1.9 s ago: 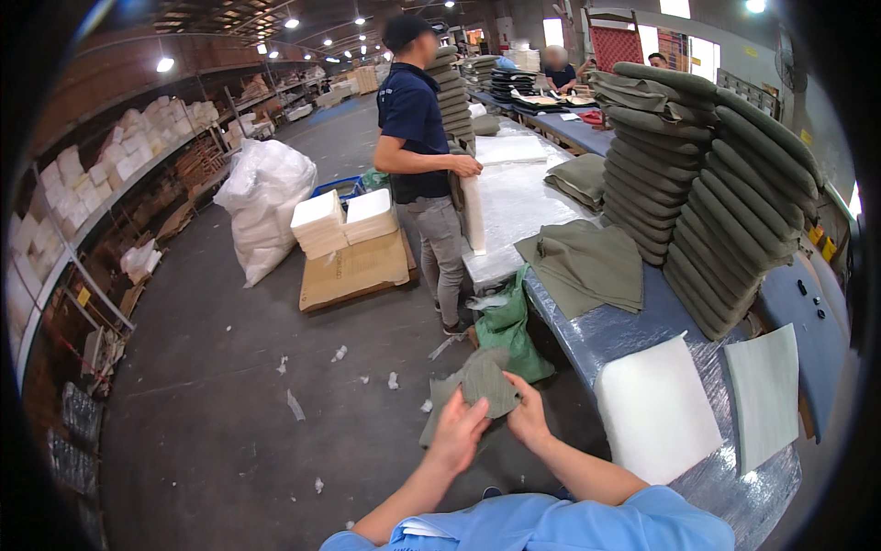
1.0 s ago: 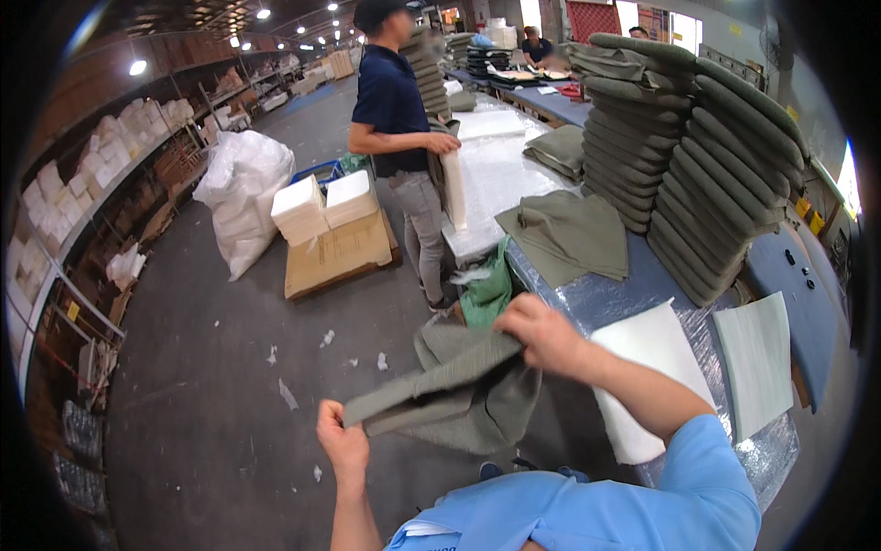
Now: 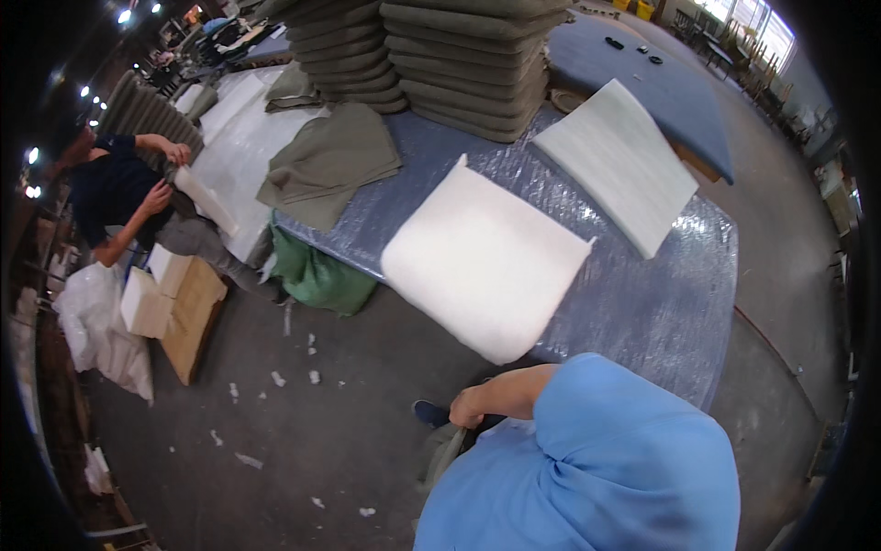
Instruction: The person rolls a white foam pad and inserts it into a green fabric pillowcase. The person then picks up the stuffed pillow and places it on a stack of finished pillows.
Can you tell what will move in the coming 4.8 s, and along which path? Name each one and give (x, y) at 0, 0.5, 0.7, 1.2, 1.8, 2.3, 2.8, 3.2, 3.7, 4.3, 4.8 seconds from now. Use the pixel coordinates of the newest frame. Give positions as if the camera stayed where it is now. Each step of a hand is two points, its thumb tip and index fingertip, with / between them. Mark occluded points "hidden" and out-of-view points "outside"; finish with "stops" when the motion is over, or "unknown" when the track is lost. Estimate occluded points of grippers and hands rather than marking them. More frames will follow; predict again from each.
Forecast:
green fabric pillowcase: (443, 455) (400, 451) (364, 443) (332, 419) (323, 396) (402, 479) (397, 447) (625, 347) (689, 338) (670, 333) (670, 333)
white foam pad with rounded corners: (486, 262) (486, 262) (486, 262) (486, 262) (486, 262) (486, 262) (486, 262) (486, 262) (495, 253) (495, 234) (483, 190)
left hand: (401, 523)/(391, 509) (364, 467)/(354, 451) (323, 475)/(312, 458) (295, 442)/(284, 438) (288, 458)/(286, 454) (369, 522)/(364, 516) (302, 466)/(311, 461) (417, 344)/(425, 322) (453, 293)/(455, 304) (446, 281)/(438, 284) (436, 185)/(424, 178)
right hand: (425, 418)/(412, 421) (403, 461)/(362, 439) (359, 418)/(343, 413) (333, 371)/(316, 361) (348, 330)/(334, 324) (462, 441)/(462, 438) (493, 455)/(493, 456) (769, 341)/(762, 333) (665, 372)/(667, 374) (551, 196)/(556, 200) (538, 193)/(521, 216)

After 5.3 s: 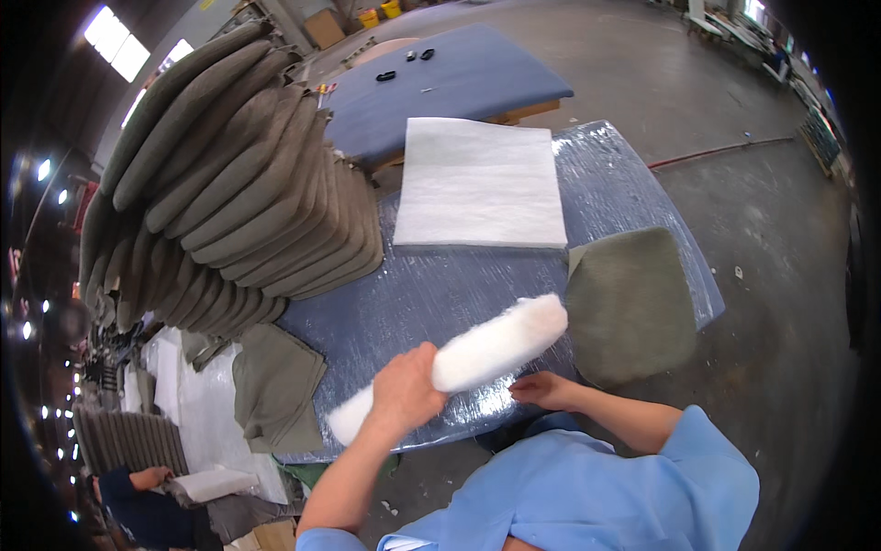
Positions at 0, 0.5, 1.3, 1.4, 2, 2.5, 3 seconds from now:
green fabric pillowcase: (629, 303) (629, 303) (629, 303) (641, 297) (638, 296) (570, 245) (462, 194)
white foam pad with rounded corners: (457, 364) (465, 379) (464, 385) (465, 381) (487, 400) (399, 420) (399, 420)
left hand: (443, 385)/(429, 364) (462, 408)/(448, 375) (444, 426)/(431, 371) (443, 421)/(434, 367) (473, 457)/(466, 405) (574, 259)/(573, 228) (423, 168)/(435, 156)
right hand: (511, 393)/(511, 395) (531, 355)/(530, 329) (577, 256)/(564, 256) (588, 246)/(588, 258) (602, 231)/(601, 232) (575, 179)/(573, 175) (480, 296)/(469, 293)

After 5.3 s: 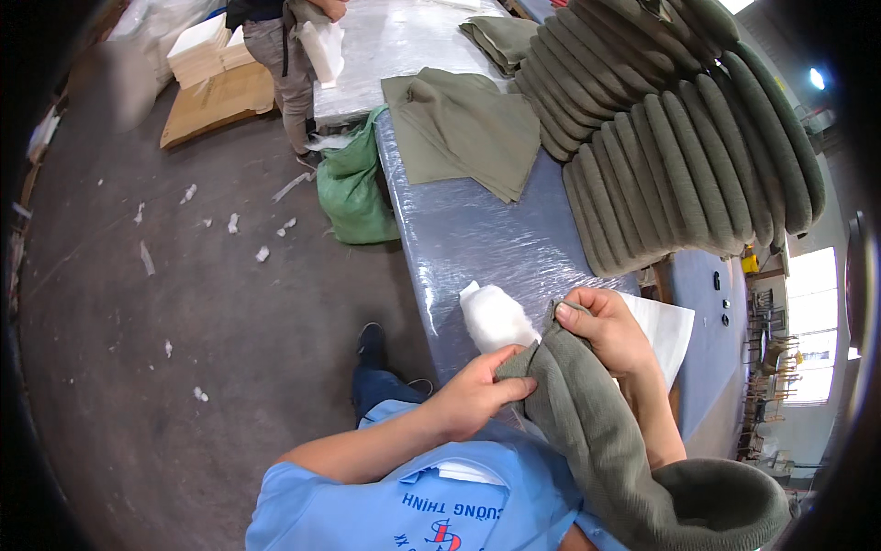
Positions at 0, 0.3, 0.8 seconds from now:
green fabric pillowcase: (606, 441) (573, 414) (553, 401)
left hand: (536, 373)/(550, 363) (484, 326)/(502, 332) (470, 307)/(472, 312)
right hand: (561, 307)/(561, 321) (522, 307)/(528, 319) (504, 280)/(513, 292)

